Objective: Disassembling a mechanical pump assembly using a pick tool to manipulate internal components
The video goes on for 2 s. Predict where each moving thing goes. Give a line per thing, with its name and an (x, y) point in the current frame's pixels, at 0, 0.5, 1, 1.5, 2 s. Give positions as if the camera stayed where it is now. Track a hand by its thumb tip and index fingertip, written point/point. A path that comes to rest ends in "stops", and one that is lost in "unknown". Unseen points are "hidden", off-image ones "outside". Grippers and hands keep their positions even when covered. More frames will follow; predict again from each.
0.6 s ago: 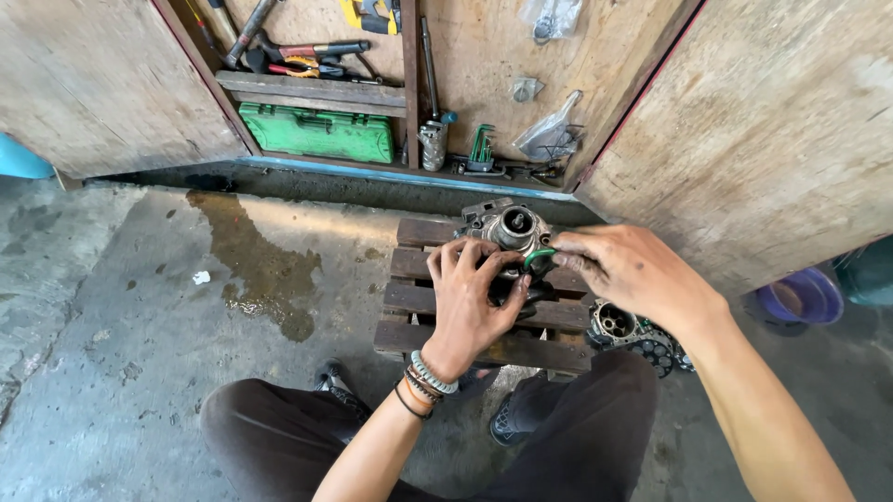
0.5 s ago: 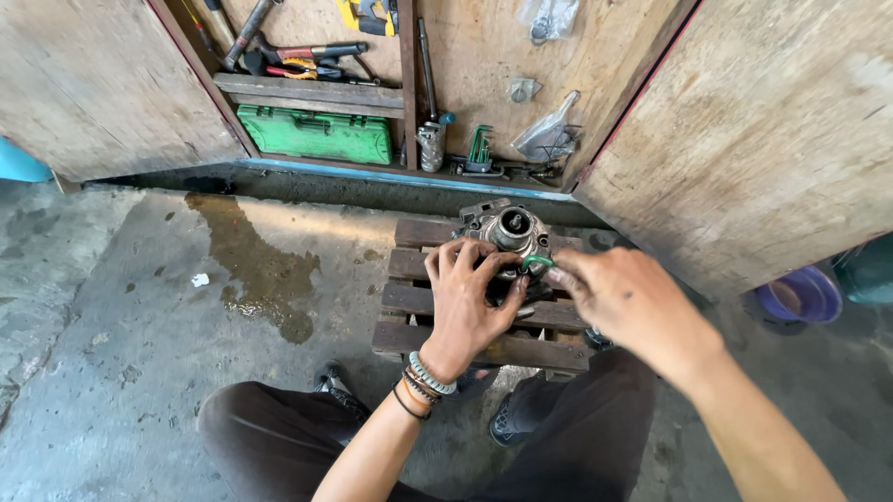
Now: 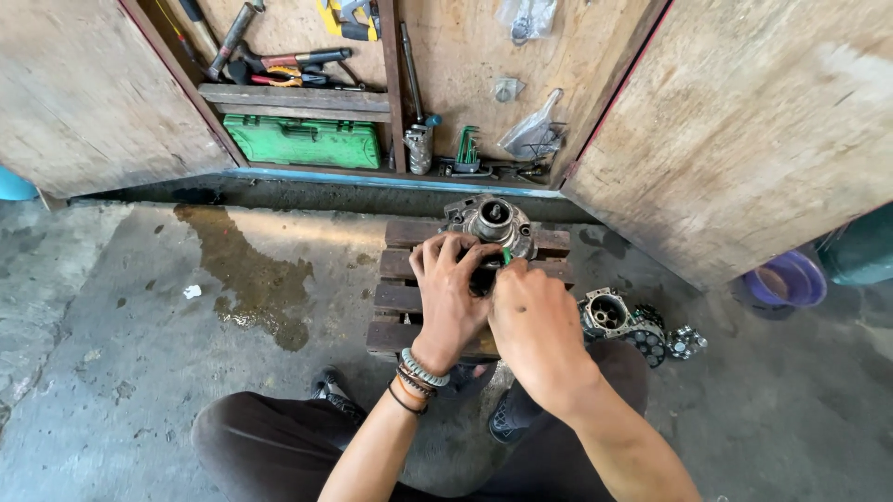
green hex key: (508, 259) (532, 249) (528, 242) (525, 245) (518, 262)
right hand: (507, 294)/(520, 279) (543, 252)/(546, 238) (542, 245)/(532, 227) (553, 247)/(529, 223) (513, 286)/(526, 312)

